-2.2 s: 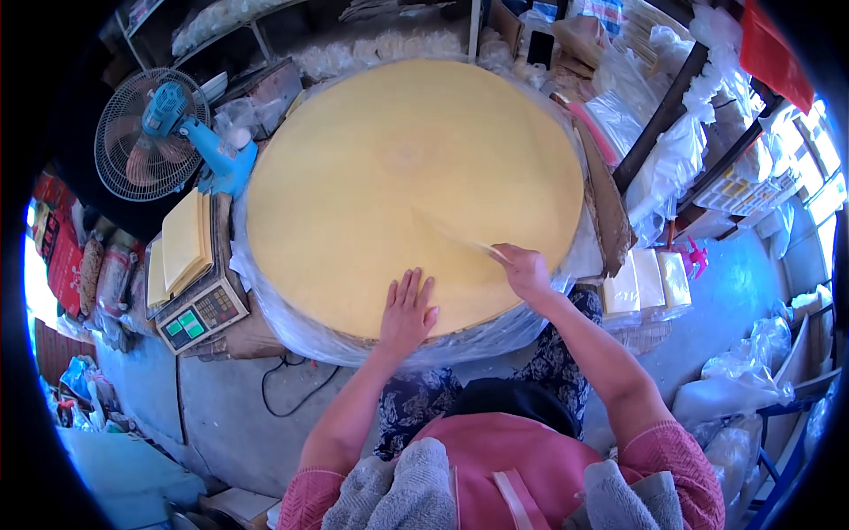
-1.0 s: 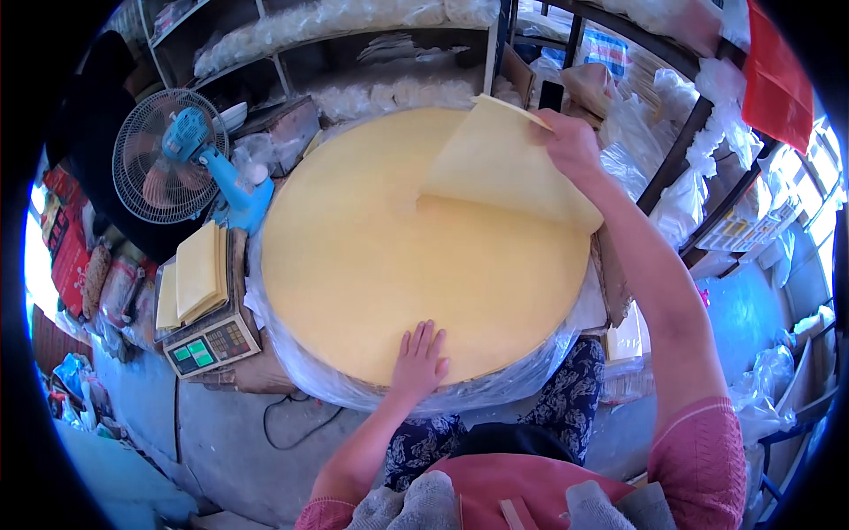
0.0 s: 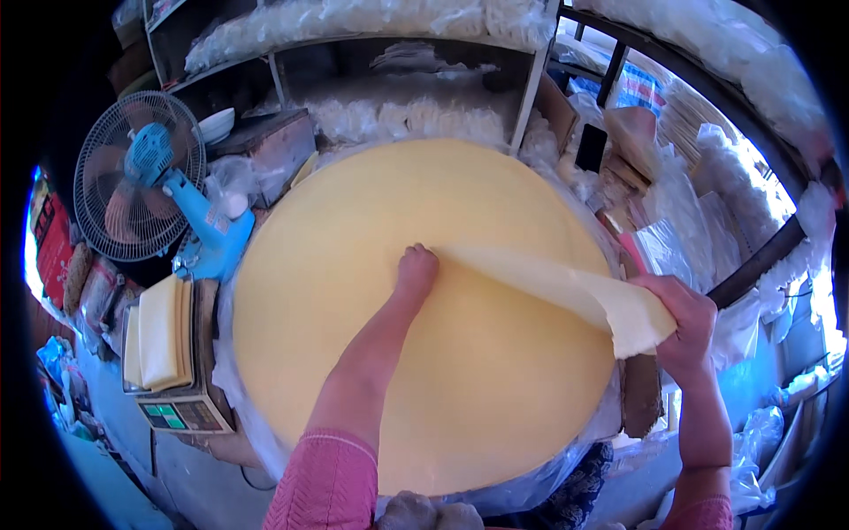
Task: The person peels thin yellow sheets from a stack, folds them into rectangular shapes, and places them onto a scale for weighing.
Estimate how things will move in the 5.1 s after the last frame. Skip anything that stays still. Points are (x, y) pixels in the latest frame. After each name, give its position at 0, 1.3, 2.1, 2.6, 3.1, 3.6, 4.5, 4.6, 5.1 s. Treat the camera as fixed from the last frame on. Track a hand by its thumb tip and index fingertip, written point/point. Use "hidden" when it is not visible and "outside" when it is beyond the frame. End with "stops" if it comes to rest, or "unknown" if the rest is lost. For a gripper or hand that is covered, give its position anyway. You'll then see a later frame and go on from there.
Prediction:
thin yellow sheet: (537, 272) (626, 216) (550, 345) (434, 335) (424, 353) (438, 360) (436, 336) (428, 340) (413, 347)
right hand: (642, 305)/(638, 282) (790, 258)/(789, 257) (701, 472)/(707, 465) (628, 452)/(622, 438) (593, 455)/(587, 425) (606, 438)/(604, 429) (617, 390)/(631, 373) (570, 396)/(580, 368) (545, 416)/(544, 389)

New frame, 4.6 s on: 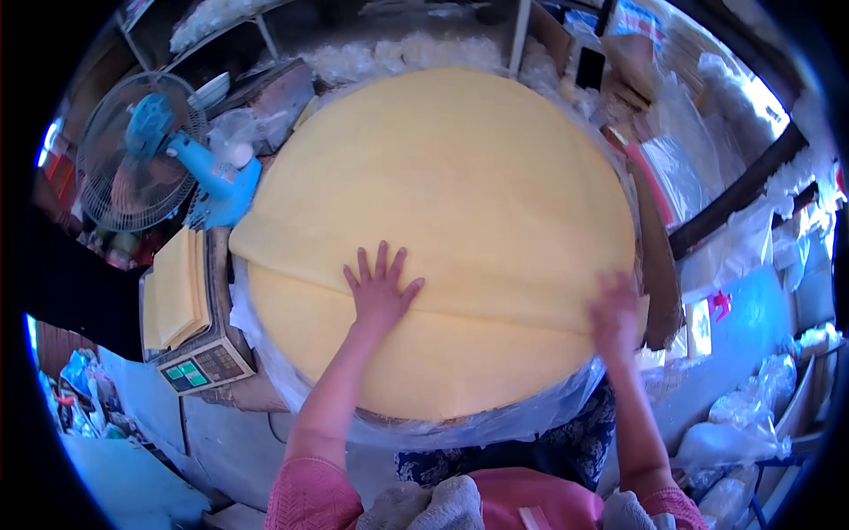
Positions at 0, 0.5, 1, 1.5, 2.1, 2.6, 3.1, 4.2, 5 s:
thin yellow sheet: (448, 249) (433, 259) (449, 239) (440, 257) (439, 261) (443, 260) (444, 253) (455, 292) (474, 270)
left hand: (418, 282)/(400, 250) (291, 251)/(272, 234) (474, 330)/(468, 291) (476, 324)/(470, 287) (475, 325)/(471, 288) (458, 314)/(453, 284) unknown
right hand: (594, 305)/(603, 275) (570, 329)/(568, 299) (501, 179)/(505, 163) (498, 252)/(493, 242) (490, 268)/(485, 259) (492, 274)/(487, 265) (464, 264)/(461, 233) (539, 323)/(500, 307) (529, 326)/(540, 320)

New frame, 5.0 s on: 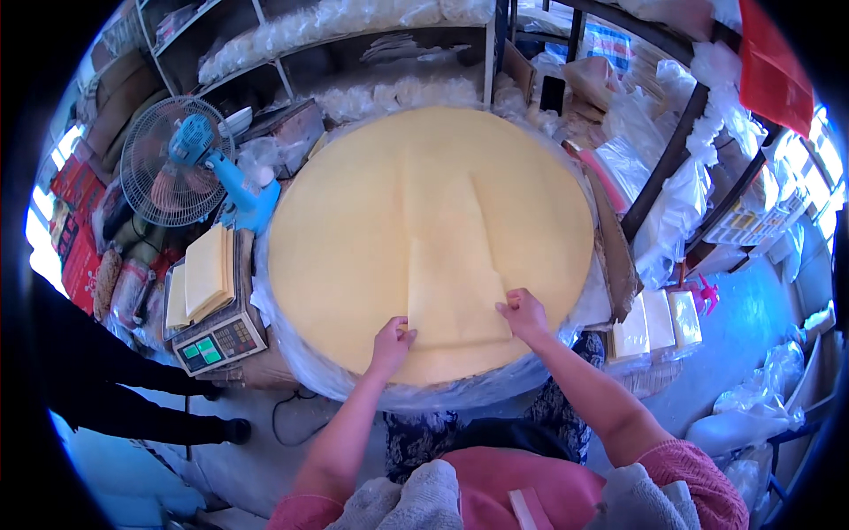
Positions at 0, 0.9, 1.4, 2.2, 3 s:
left hand: (414, 329)/(409, 320) (424, 266)/(408, 264) (417, 261)/(412, 270) (451, 303)/(432, 276) (413, 217)/(403, 215)
right hand: (498, 303)/(509, 300) (495, 290)/(504, 294) (497, 292)/(505, 294) (474, 311)/(475, 284) (484, 212)/(492, 203)

